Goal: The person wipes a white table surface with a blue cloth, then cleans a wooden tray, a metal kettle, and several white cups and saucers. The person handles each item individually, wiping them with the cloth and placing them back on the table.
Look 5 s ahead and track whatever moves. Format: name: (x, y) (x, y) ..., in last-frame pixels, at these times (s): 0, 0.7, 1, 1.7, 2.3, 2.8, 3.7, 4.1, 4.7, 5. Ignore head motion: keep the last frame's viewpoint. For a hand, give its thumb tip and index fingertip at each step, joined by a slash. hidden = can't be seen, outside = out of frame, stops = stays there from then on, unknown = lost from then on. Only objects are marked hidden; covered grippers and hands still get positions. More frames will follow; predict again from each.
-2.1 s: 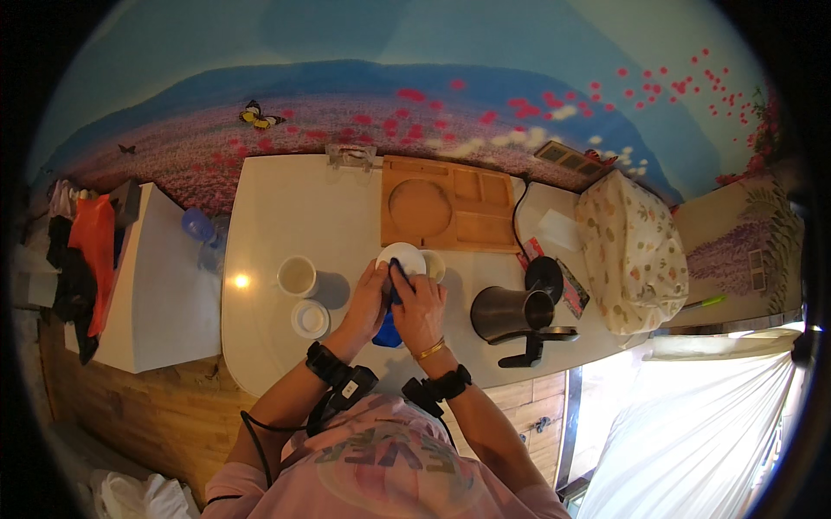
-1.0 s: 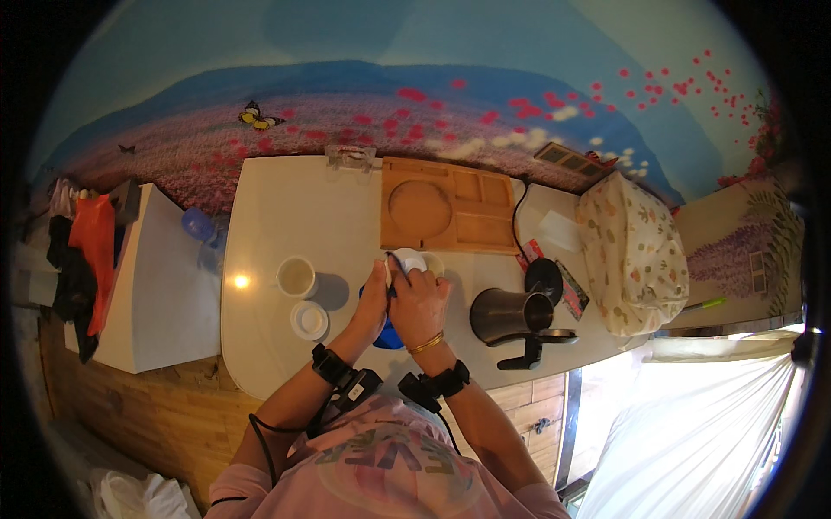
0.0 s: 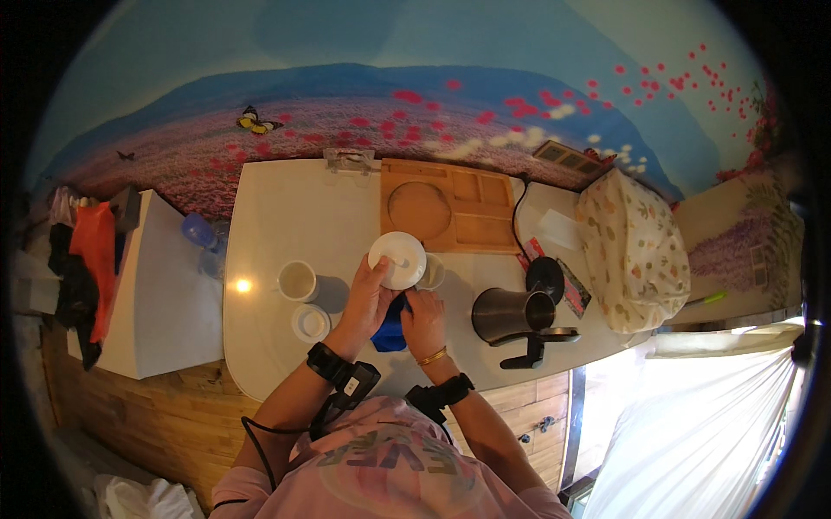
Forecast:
white cup lid: (397, 261) (431, 271) stops
blue cloth: (390, 330) (411, 318) (411, 318) (405, 326) (384, 319) (402, 296) (401, 326) (397, 327) (311, 383) (334, 362)
white ceramic mug: (297, 282) (297, 282) (297, 282) (297, 282) (300, 282) (335, 281) (363, 329) (353, 331) (302, 339) (332, 312)
left hand: (381, 257)/(389, 248) (423, 271)/(415, 256) (422, 268)/(413, 251) (408, 267)/(403, 248) (312, 302)/(290, 258) (352, 300)/(326, 247) (347, 329)/(309, 287) (344, 328)/(311, 280) (279, 329)/(278, 256) (304, 298)/(303, 256)
right hand: (408, 309)/(406, 287) (442, 288)/(444, 289) (440, 286)/(443, 290) (434, 309)/(443, 305) (406, 320)/(410, 314) (361, 293)/(365, 281) (374, 301)/(372, 284) (365, 314)/(367, 298) (348, 313)/(316, 310) (370, 325)/(361, 305)

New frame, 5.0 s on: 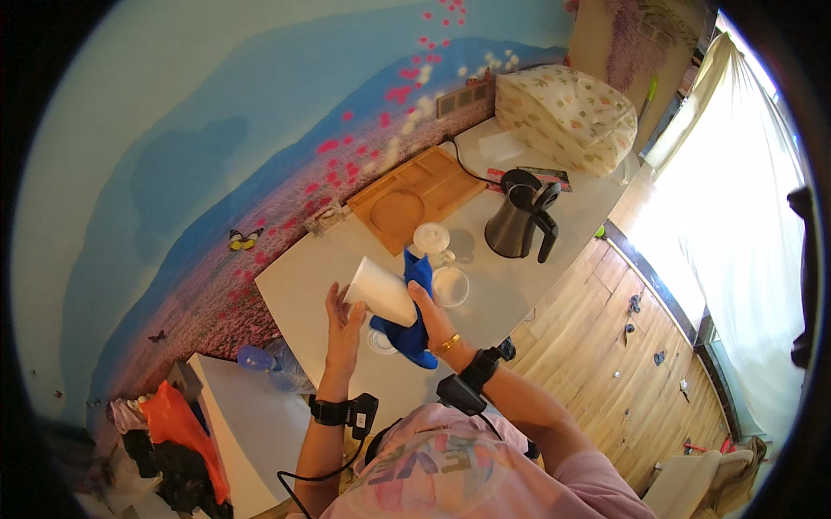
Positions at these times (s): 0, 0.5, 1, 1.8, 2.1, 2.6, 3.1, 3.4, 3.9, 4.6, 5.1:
blue cloth: (410, 331) (428, 328) (420, 308) (416, 310) (416, 310) (418, 294) (403, 281) (393, 281) (410, 306) (412, 295) (399, 273)
white ceramic mug: (382, 293) (385, 292) (365, 308) (367, 331) (364, 333) (372, 322) (383, 320) (384, 318) (375, 317) (377, 309) (383, 310)
left hand: (358, 301)/(339, 283) (387, 299)/(374, 278) (364, 307)/(342, 293) (368, 323)/(347, 324) (363, 327)/(344, 324) (371, 318)/(354, 314) (373, 313)/(365, 302) (372, 313)/(368, 302) (350, 313)/(363, 304) (371, 302)/(355, 292) (362, 296)/(363, 291)
right hand: (412, 282)/(400, 282) (411, 284)/(416, 255) (407, 267)/(411, 268) (427, 298)/(429, 269) (422, 300)/(426, 288) (404, 269)/(414, 274) (383, 292)/(384, 279) (388, 289)/(389, 278) (392, 292)/(385, 299) (397, 278)/(400, 291) (391, 281)/(394, 267)

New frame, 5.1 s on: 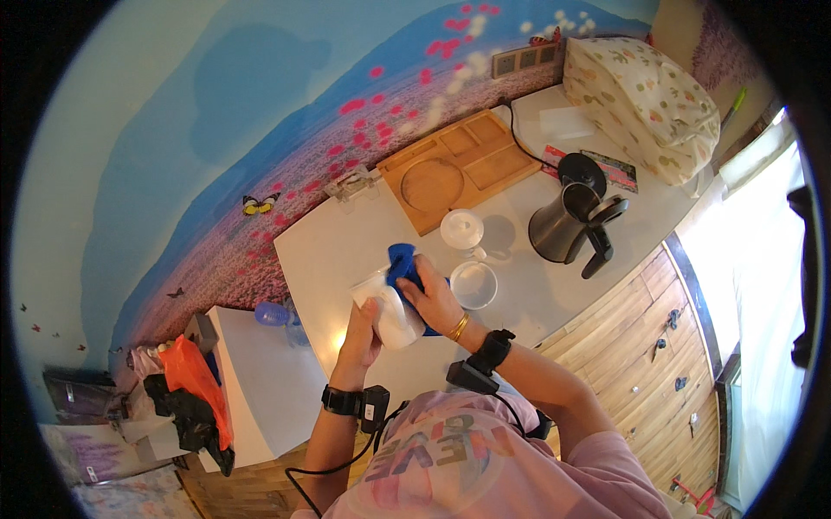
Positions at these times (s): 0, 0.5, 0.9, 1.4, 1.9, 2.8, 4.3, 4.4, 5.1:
blue cloth: (409, 279) (431, 298) (429, 324) (429, 299) (424, 312) (434, 334) (448, 318) (449, 319) (437, 313)
white ceramic mug: (390, 310) (385, 298) (390, 304) (385, 288) (393, 302) (390, 325) (398, 304) (397, 301) (385, 278)
left hand: (366, 295)/(374, 282) (359, 285)/(374, 274) (368, 297)/(376, 280) (380, 300)/(376, 279) (407, 330)/(380, 281) (380, 311)/(384, 301) (394, 297)/(382, 282) (393, 295)/(381, 280) (380, 279)/(390, 279)
right hand: (400, 285)/(406, 267) (399, 287)/(400, 263) (396, 286)/(398, 271) (394, 299)/(405, 273) (409, 300)/(414, 288) (395, 309)/(413, 304) (411, 294)/(417, 278) (411, 291)/(418, 274) (419, 276)/(438, 277)

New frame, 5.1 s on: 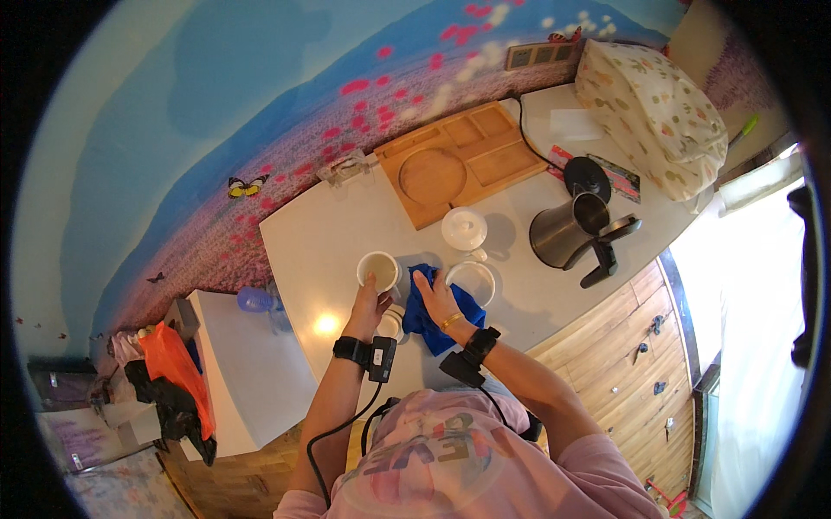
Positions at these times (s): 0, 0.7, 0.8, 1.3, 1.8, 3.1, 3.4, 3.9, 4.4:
blue cloth: (431, 313) (433, 316) (432, 317) (434, 316) (446, 323) (416, 369) (391, 378) (373, 380) (374, 386)
white cup lid: (392, 326) (392, 326) (392, 326) (389, 322) (403, 315) (384, 360) (362, 359) (340, 352) (360, 351)
left hand: (372, 272)/(382, 271) (354, 285)/(339, 285) (374, 308)/(350, 296) (399, 338)/(377, 303) (412, 327)/(383, 287) (401, 367)/(379, 326) (385, 362)/(363, 315) (368, 356)/(345, 307) (384, 355)/(368, 304)
right hand: (415, 273)/(433, 273) (423, 273)/(439, 273) (424, 274)/(439, 274) (442, 278)/(455, 277) (413, 313)/(408, 297) (402, 342)/(404, 345) (398, 330)/(387, 331) (378, 325)/(377, 324) (394, 333)/(386, 330)

